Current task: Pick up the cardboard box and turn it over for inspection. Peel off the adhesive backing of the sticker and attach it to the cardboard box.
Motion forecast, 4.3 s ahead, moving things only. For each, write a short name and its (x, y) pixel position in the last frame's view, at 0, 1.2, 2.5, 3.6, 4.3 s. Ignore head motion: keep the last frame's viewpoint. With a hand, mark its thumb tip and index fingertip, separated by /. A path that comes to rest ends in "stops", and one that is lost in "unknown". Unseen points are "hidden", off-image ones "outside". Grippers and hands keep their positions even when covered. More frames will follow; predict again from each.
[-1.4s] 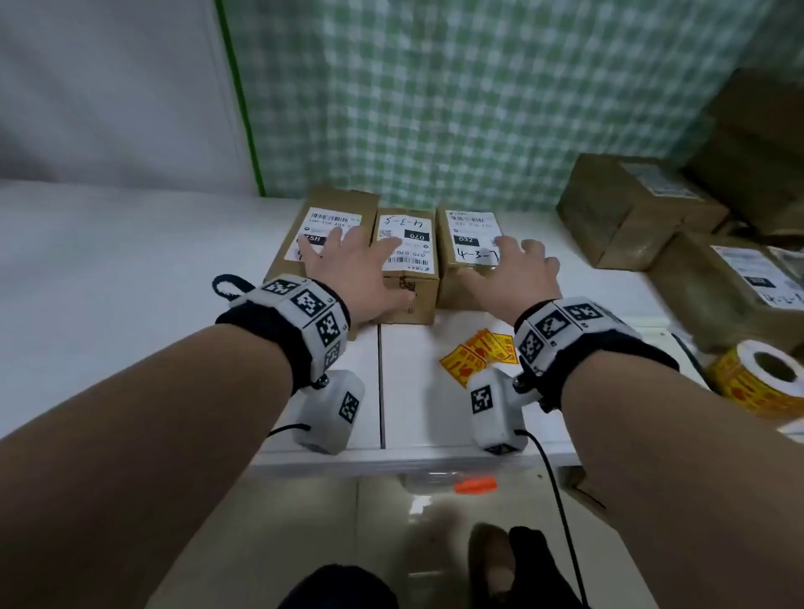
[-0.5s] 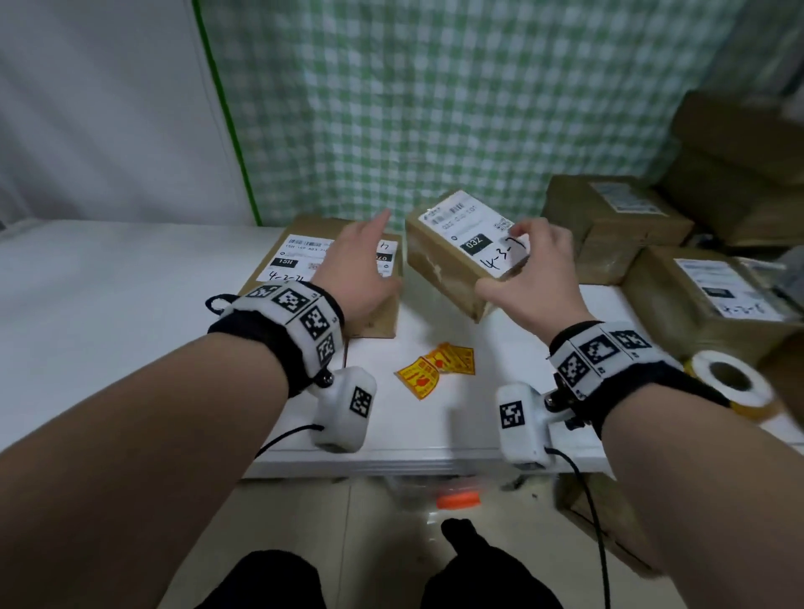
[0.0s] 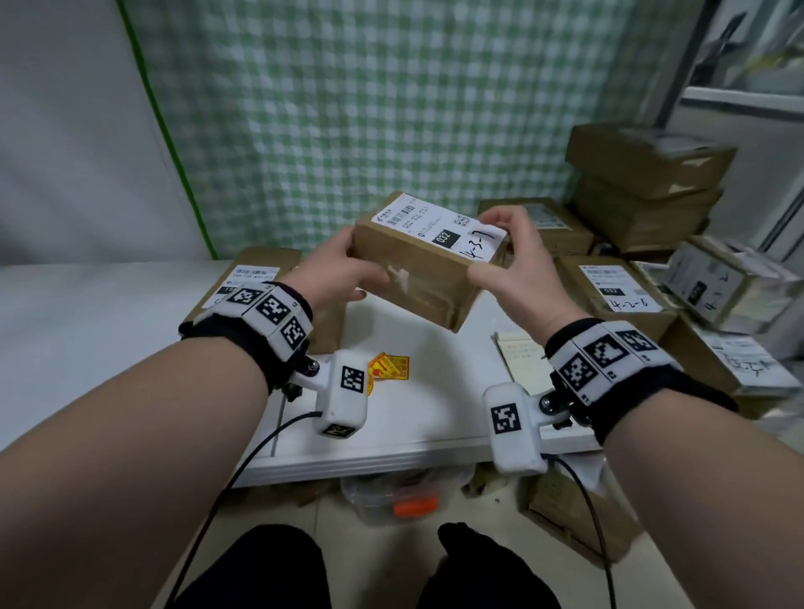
small taped cardboard box labelled 4-3-7: (430, 257) (426, 266) (365, 298) (393, 329) (393, 329)
yellow and red fragile sticker: (360, 383) (360, 383) (360, 383) (360, 383) (301, 425)
left hand: (385, 280)/(382, 238) (373, 233)/(378, 261) (344, 297)/(337, 284) (344, 392)/(338, 389) (308, 420)/(310, 401)
right hand: (466, 269)/(473, 224) (510, 221)/(488, 243) (408, 363)/(402, 363) (419, 389)/(424, 402) (388, 378)/(399, 375)

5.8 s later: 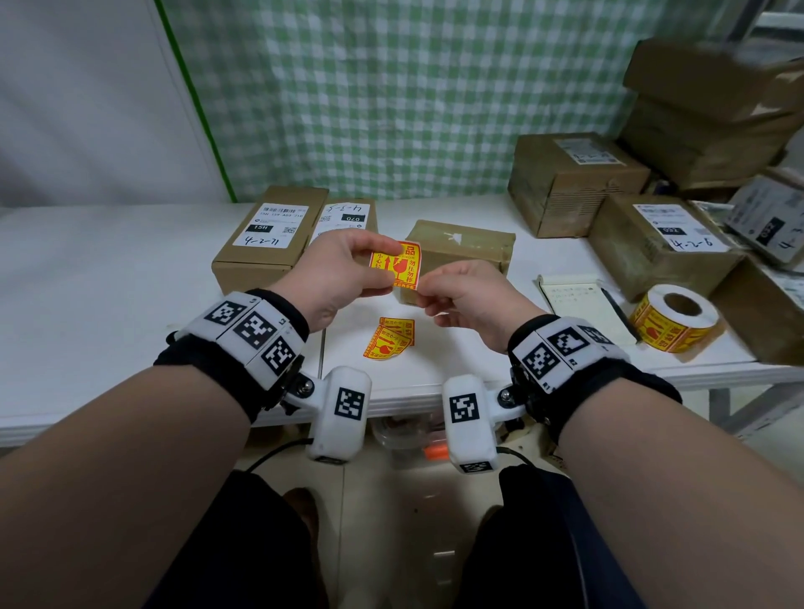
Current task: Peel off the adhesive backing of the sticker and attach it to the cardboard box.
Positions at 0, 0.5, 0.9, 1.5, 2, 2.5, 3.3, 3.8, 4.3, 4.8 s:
yellow and red fragile sticker: (397, 264) (406, 263) (408, 257) (402, 260) (420, 279) (429, 286) (428, 295) (431, 277) (433, 280) (442, 281)
left hand: (395, 282)/(401, 253) (406, 281)/(411, 257) (409, 274)/(411, 250) (405, 276)/(407, 256) (423, 270)/(420, 274) (424, 277)/(423, 283) (424, 276)/(429, 287) (420, 276)/(426, 281) (424, 275)/(430, 277) (443, 264)/(444, 280)
right hand: (416, 287)/(416, 293) (419, 286)/(420, 293) (421, 291)/(424, 295) (419, 288)/(420, 294) (424, 284)/(422, 291) (426, 283)/(425, 292) (432, 272)/(432, 291) (436, 279)/(441, 290) (427, 261)/(437, 283) (431, 261)/(445, 280)

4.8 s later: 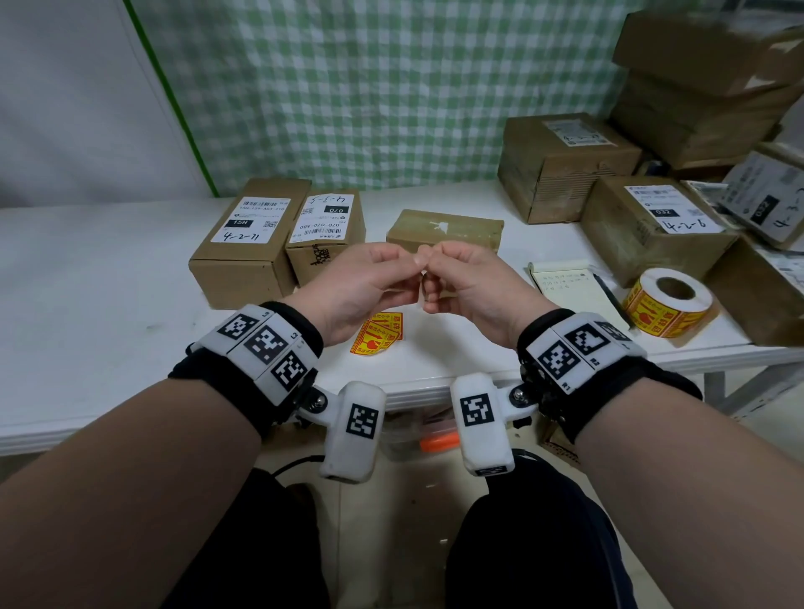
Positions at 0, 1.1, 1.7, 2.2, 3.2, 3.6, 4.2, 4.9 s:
yellow and red fragile sticker: (422, 274) (415, 259) (413, 264) (414, 255) (407, 269) (420, 262) (403, 263) (402, 260)
left hand: (426, 255)/(426, 271) (397, 260)/(395, 261) (417, 270)/(413, 270) (415, 263)/(421, 278) (399, 268)/(412, 269) (412, 247)/(419, 270) (396, 267)/(423, 256) (398, 265)/(413, 258)
right hand: (414, 253)/(427, 272) (420, 247)/(419, 260) (416, 246)/(422, 268) (405, 253)/(416, 276) (416, 249)/(428, 274) (408, 259)/(410, 270) (422, 257)/(403, 256) (423, 246)/(415, 255)

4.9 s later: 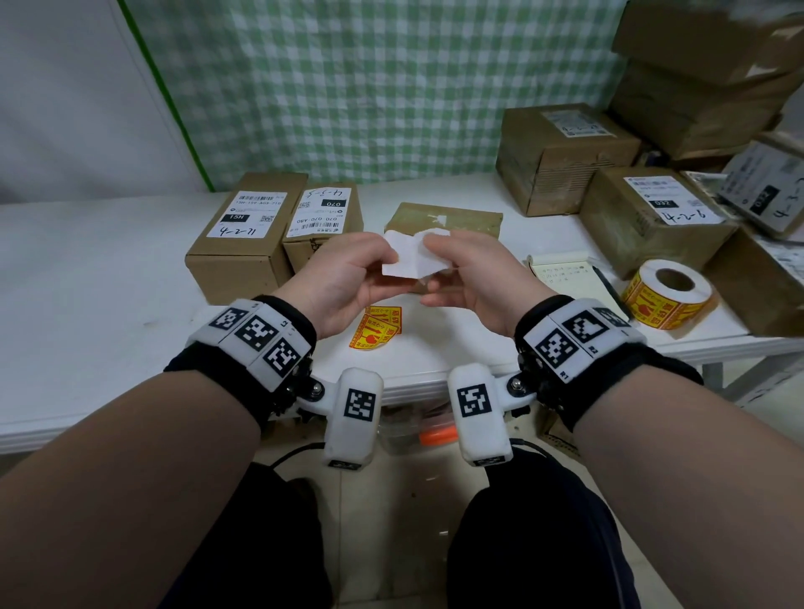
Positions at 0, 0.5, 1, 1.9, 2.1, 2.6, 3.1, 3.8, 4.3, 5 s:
yellow and red fragile sticker: (401, 254) (405, 255) (394, 253) (375, 242) (368, 235) (418, 240) (440, 215) (456, 196) (454, 209) (457, 215)
white sticker backing paper: (432, 252) (436, 257) (428, 257) (438, 249) (462, 257) hidden hidden hidden hidden hidden
left hand: (397, 259)/(411, 251) (401, 229)/(420, 240) (404, 243)/(416, 247) (374, 233)/(386, 236) (366, 223)/(372, 225) (417, 249)/(412, 226) (444, 250)/(442, 221) (439, 207)/(445, 191) (454, 243)/(447, 210) (444, 275)/(440, 214)
right hand: (422, 239)/(414, 249) (416, 248)/(416, 250) (412, 245)/(401, 252) (436, 239)/(425, 240) (453, 249)/(459, 254) (505, 265)/(507, 273) (460, 213)/(463, 236) (473, 214)/(465, 205) (465, 221)/(457, 212) (450, 265)/(475, 204)

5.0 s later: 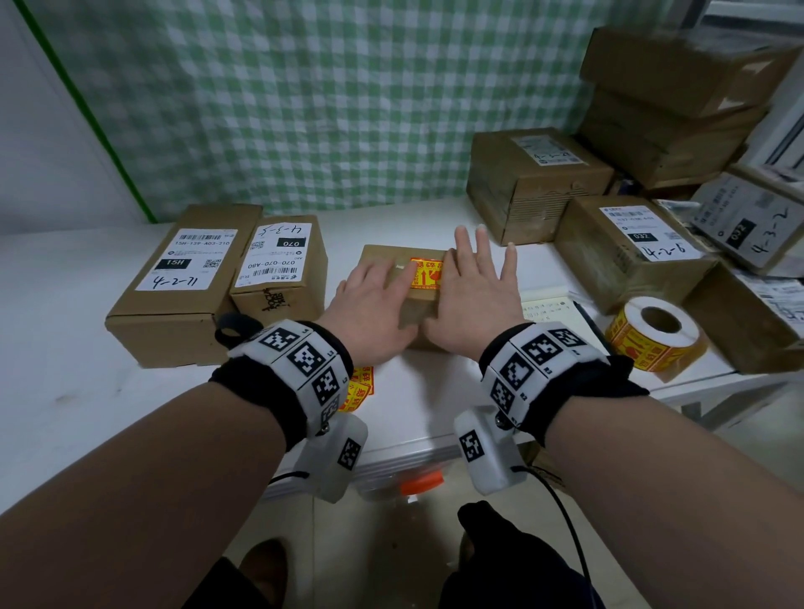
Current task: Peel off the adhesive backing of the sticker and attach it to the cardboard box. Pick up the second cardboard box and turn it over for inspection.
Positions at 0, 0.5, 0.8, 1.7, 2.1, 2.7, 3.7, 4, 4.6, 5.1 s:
small taped cardboard box labelled 4-3-7: (417, 296) (417, 296) (417, 296) (405, 269) (406, 256) (416, 231) (422, 236) stops
long cardboard box labelled 4-3-5: (280, 266) (280, 266) (280, 266) (280, 266) (280, 266) (288, 270) (320, 296) (330, 318) (325, 336) (336, 328)
yellow and red fragile sticker: (427, 274) (427, 274) (427, 274) (409, 272) (394, 280) (387, 242) stops
yellow and red fragile sticker: (354, 392) (354, 392) (354, 392) (354, 392) (354, 392) (354, 392) (351, 411) (367, 410) (376, 411) (386, 404)
left hand: (419, 325)/(412, 255) (398, 337)/(394, 259) (395, 339)/(394, 260) (376, 312)/(364, 255) (374, 282)/(375, 250) (335, 281)/(306, 236) (331, 350)/(331, 271) (320, 366)/(307, 284) (294, 364)/(252, 311) (282, 335)/(251, 325)
right hand: (425, 314)/(450, 244) (405, 329)/(415, 245) (398, 342)/(404, 255) (417, 262)/(447, 238) (416, 279)/(424, 254) (393, 245)/(434, 223) (342, 419)/(351, 362) (365, 408)/(364, 390) (378, 404)/(379, 392) (393, 394)/(392, 394)

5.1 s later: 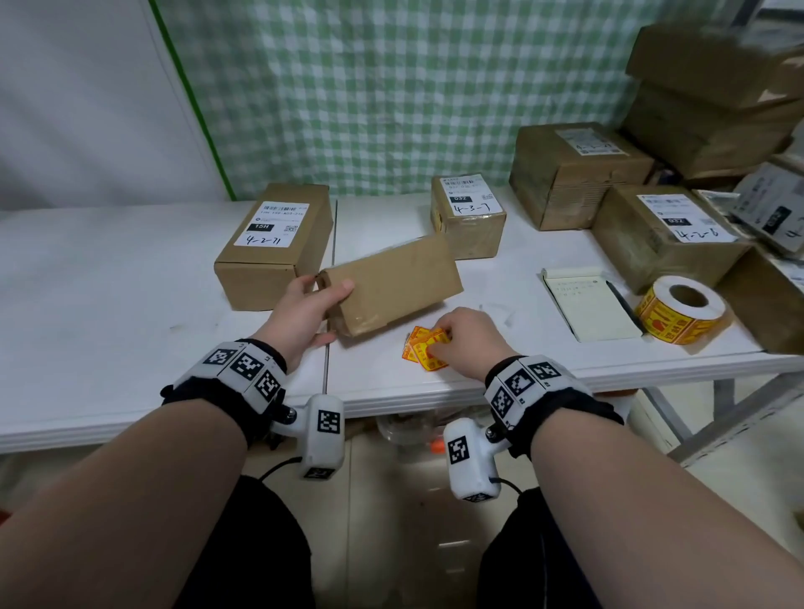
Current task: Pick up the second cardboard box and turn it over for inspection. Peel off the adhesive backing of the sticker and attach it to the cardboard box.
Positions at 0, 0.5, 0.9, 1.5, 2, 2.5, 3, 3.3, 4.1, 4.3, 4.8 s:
long cardboard box labelled 4-3-5: (391, 286) (389, 281) (378, 290) (376, 294) (375, 296) (378, 303) stops
yellow and red fragile sticker: (430, 350) (470, 325) (481, 326) (471, 334) (455, 267) (393, 284) (365, 276) (355, 274) (358, 279) (359, 280) (375, 287)
yellow and red fragile sticker: (415, 344) (455, 325) (454, 334) (462, 340) stops
left hand: (350, 282)/(321, 278) (335, 262)/(341, 278) (327, 260)/(330, 282) (320, 261)/(324, 285) (320, 258)/(322, 251) (384, 276)/(382, 239) (374, 288)/(376, 258) (368, 285)/(364, 255) (372, 291)/(369, 259) (376, 288)/(371, 269) (377, 286)/(385, 275)
right hand: (436, 344)/(435, 345) (488, 325)/(480, 330) (495, 324)/(489, 329) (483, 326)/(476, 333) (459, 270)/(454, 254) (395, 278)/(399, 253) (379, 290)/(381, 300) (378, 293)/(379, 300) (382, 301)/(381, 303) (382, 297)/(381, 300) (381, 286)/(380, 291)

